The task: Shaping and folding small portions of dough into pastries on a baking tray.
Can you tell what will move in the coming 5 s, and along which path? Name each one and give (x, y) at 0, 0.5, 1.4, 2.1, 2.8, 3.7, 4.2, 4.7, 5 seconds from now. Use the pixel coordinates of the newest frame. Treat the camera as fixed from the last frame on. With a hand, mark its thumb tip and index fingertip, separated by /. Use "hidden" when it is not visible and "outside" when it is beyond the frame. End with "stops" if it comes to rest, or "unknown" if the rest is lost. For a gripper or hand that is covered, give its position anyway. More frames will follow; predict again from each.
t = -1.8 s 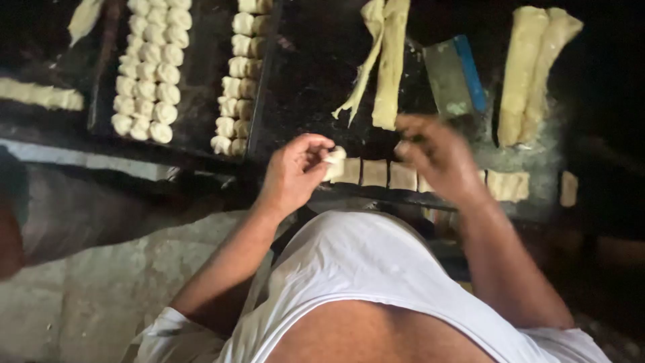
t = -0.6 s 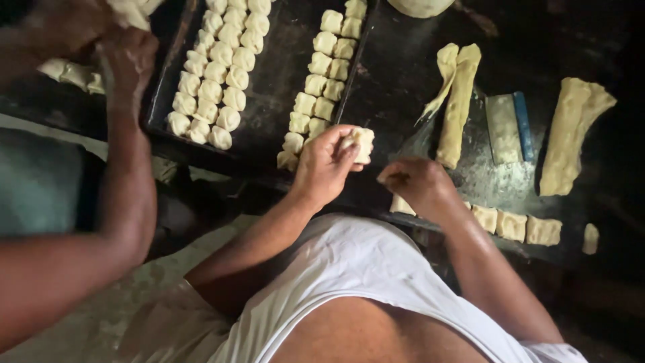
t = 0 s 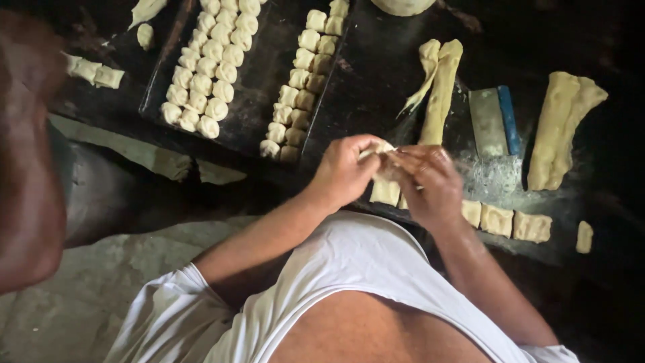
square dough piece: (378, 150) (389, 162) (385, 166) (381, 147) hidden hidden hidden hidden hidden
square dough piece: (385, 192) (385, 192) (385, 192) (385, 192) (385, 192) (363, 192) (313, 156) (324, 152) (325, 159)
left hand: (376, 155)/(387, 149) (399, 177)/(388, 166) (379, 173)/(380, 163) (331, 163)/(328, 142) (264, 167)/(257, 149) (340, 192)/(347, 162) (317, 159)/(324, 148) (346, 164)/(342, 156) (327, 146)/(342, 145)
right hand: (390, 173)/(394, 156) (405, 156)/(404, 144) (393, 163)/(391, 154) (382, 151)/(384, 140) outside (375, 197)/(373, 190) (398, 95)/(404, 89) (341, 151)/(345, 129) (337, 185)/(341, 154)

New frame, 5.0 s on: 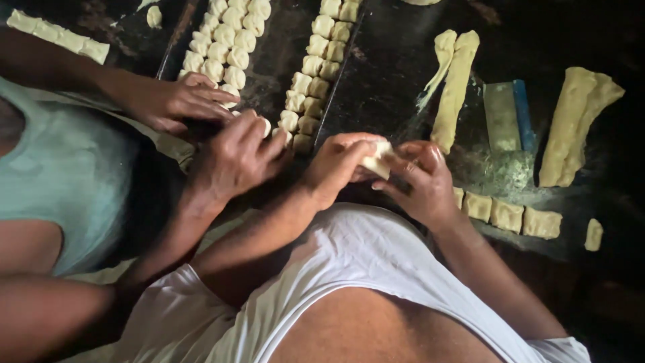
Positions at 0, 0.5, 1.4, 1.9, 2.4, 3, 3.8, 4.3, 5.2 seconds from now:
square dough piece: (377, 158) (403, 154) (368, 135) (385, 145) (369, 148) (348, 138) hidden hidden hidden
square dough piece: (425, 194) (425, 194) (425, 194) (425, 194) (425, 194) (425, 194) (425, 194) (358, 172) (316, 140)
left hand: (372, 145)/(386, 144) (391, 161)/(382, 154) (366, 129)/(372, 123) (382, 140)/(389, 136) (363, 138)/(357, 101) (256, 144)/(254, 131) (295, 180)/(299, 166) (357, 177)/(360, 171) (313, 150)/(318, 128)
right hand: (379, 185)/(389, 154) (413, 159)/(412, 149) (413, 218)/(399, 197) (401, 166)/(404, 163) (383, 146)/(387, 133) (363, 137)/(366, 126) (409, 135)/(411, 126) (376, 176)/(373, 166) (407, 132)/(399, 143)

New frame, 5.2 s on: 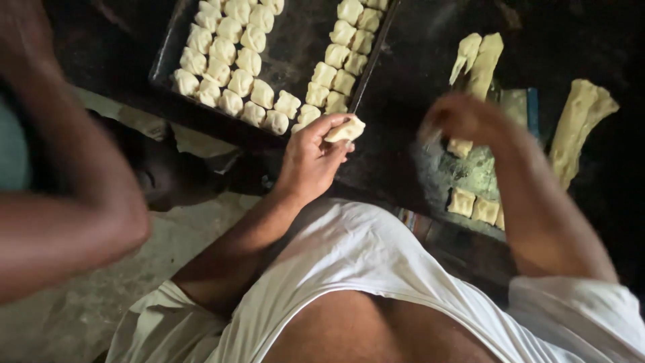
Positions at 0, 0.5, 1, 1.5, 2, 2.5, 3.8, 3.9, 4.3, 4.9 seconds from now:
square dough piece: (345, 130) (402, 149) (400, 146) (414, 160) (408, 158) (407, 161) hidden hidden hidden hidden
square dough piece: (462, 203) (462, 203) (462, 203) (462, 203) (462, 203) (462, 203) (462, 203) (462, 203) (462, 203) (370, 175)
left hand: (347, 140)/(353, 118) (411, 173)/(413, 151) (401, 147)/(415, 138) (425, 166)/(423, 163) (411, 155)/(421, 145) (406, 165)/(402, 159) (242, 114)/(241, 94) (252, 100)/(260, 85) (269, 87)/(279, 72) (360, 173)/(366, 161)
right hand: (431, 127)/(420, 138) (419, 149)/(427, 134) (413, 166)/(422, 148) (427, 148)/(431, 132) (432, 168)/(432, 163) (421, 158)/(423, 144) (285, 98)/(285, 71) (319, 98)/(317, 69) (463, 162)/(459, 153) (388, 176)/(395, 172)

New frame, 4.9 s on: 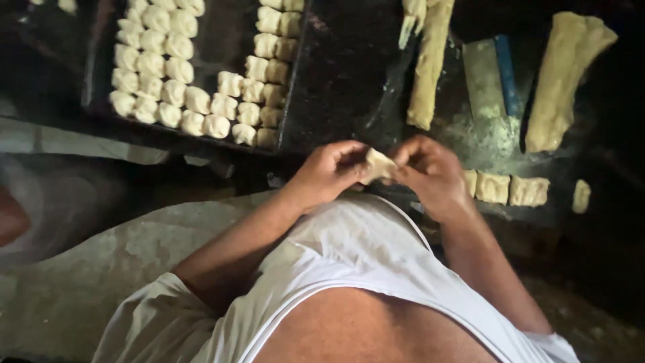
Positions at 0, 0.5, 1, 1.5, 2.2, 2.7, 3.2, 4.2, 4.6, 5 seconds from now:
square dough piece: (378, 166) (331, 136) (399, 107) (397, 123) (397, 134) (423, 139) (376, 128) hidden hidden hidden
square dough piece: (470, 183) (470, 183) (470, 183) (470, 183) (470, 183) (470, 183) (470, 183) (470, 183) (470, 183) (449, 191)
soft torn dough scrap: (411, 18) outside hidden hidden hidden hidden hidden hidden (363, 143) (363, 143)
left hand: (366, 169)/(370, 155) (331, 148)/(335, 124) (394, 112)/(393, 99) (398, 134)/(398, 129) (394, 128)/(399, 108) (408, 161)/(411, 115) (372, 136)/(379, 117) (272, 137)/(255, 110) (297, 116)/(285, 98) (375, 183)/(375, 168)
right hand: (395, 166)/(401, 160) (432, 14)/(430, 11) (395, 142)/(394, 129) (409, 124)/(412, 118) (411, 150)/(415, 141) (420, 137)/(426, 123) (391, 149)/(390, 146) (286, 37)/(270, 36) (483, 121)/(480, 115) (457, 201)/(461, 192)

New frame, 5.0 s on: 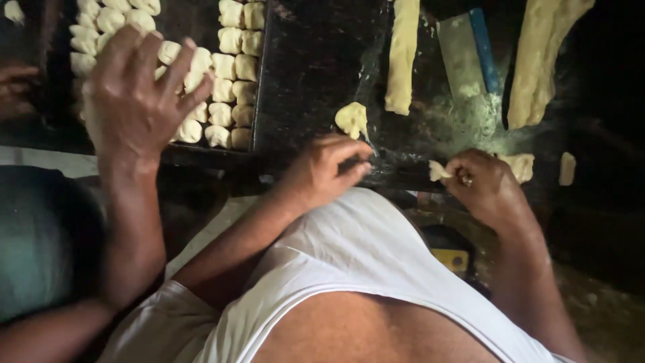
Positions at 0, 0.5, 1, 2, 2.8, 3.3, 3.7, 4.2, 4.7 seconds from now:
square dough piece: (440, 171) (357, 126) (369, 124) (387, 130) (346, 122) (281, 82) (231, 51) stops
soft torn dough scrap: (352, 119) (330, 117) (365, 146) hidden hidden (368, 142) stops
left hand: (367, 168)/(366, 153) (339, 130)/(320, 87) (361, 125)/(368, 110) (369, 130)/(372, 128) (341, 129)/(346, 105) (250, 147)/(229, 118) (241, 146)/(231, 134) (232, 48)/(249, 40) (301, 101)/(310, 81)
right hand: (449, 182)/(453, 172) (357, 148)/(368, 124) (405, 196)/(397, 189) (394, 121)/(397, 119) (362, 147)/(376, 149) (269, 42)/(273, 54) (272, 11)/(283, 26) (467, 114)/(462, 112) (491, 191)/(493, 177)

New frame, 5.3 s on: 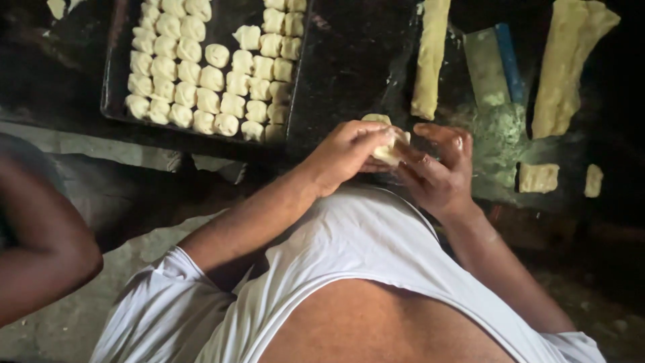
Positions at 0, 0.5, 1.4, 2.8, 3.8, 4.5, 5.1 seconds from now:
square dough piece: (391, 147) (388, 139) (300, 118) (254, 27) (233, 28) stops
square dough piece: (538, 177) (538, 177) (538, 177) hidden (527, 190) (398, 171) (370, 156)
left hand: (385, 136)/(399, 135) (388, 152)/(382, 124) (311, 143)/(286, 97) (266, 164)/(260, 154) (335, 162)/(337, 150) (397, 166)/(406, 163) (384, 161)/(362, 151)
right hand: (394, 167)/(403, 144) (409, 137)/(416, 127) (336, 110)/(334, 99) (268, 27)/(273, 7) (545, 181)/(539, 165) (420, 165)/(424, 152) (386, 146)/(382, 130)

